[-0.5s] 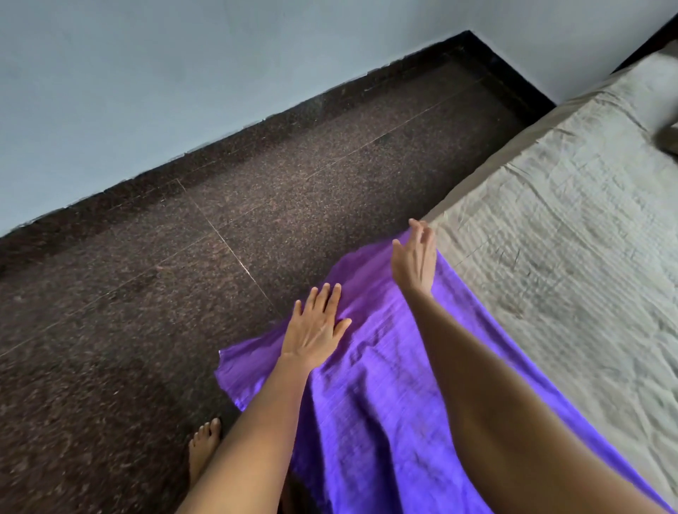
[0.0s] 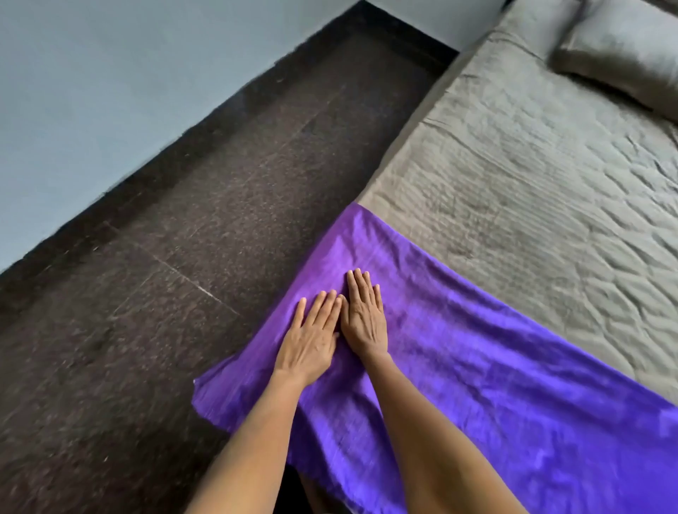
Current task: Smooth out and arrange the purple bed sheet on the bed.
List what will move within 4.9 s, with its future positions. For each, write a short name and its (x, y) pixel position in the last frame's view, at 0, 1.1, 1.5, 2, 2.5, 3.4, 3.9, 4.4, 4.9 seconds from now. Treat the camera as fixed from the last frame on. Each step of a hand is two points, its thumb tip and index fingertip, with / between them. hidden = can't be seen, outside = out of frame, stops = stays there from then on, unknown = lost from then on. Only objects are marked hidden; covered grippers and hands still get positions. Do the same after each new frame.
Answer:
purple bed sheet: (551, 445) (486, 386) (515, 396) (535, 414) (497, 431) (470, 457) outside outside outside
left hand: (334, 336)/(330, 307) (612, 413)/(600, 375) (634, 427)/(624, 388) (655, 443)/(645, 404) (546, 439)/(522, 397) (263, 401)/(246, 365) (355, 468)/(357, 420) outside outside
right hand: (346, 297)/(355, 273) (635, 393)/(643, 375) outside outside (606, 483)/(609, 468) (297, 422)/(312, 382) outside/(471, 502) outside outside

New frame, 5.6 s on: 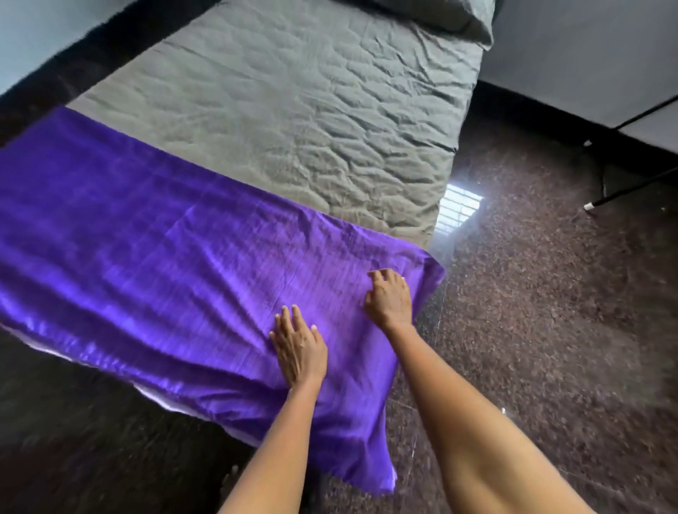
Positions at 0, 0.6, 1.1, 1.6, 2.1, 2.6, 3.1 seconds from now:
purple bed sheet: (201, 270) (239, 292) (254, 296) (279, 301) (295, 310) (289, 322) (275, 315)
left hand: (311, 331)/(292, 313) (314, 394)/(280, 419) (312, 412)/(306, 447) (329, 436)/(322, 450) (361, 439)/(360, 447) (374, 449)/(332, 468) (344, 436)/(308, 446)
right hand: (375, 289)/(373, 271) (385, 275)/(386, 232) (387, 262)/(390, 249) (407, 257)/(405, 251) (431, 267)/(423, 257) (422, 275)/(410, 252) (392, 296)/(385, 270)

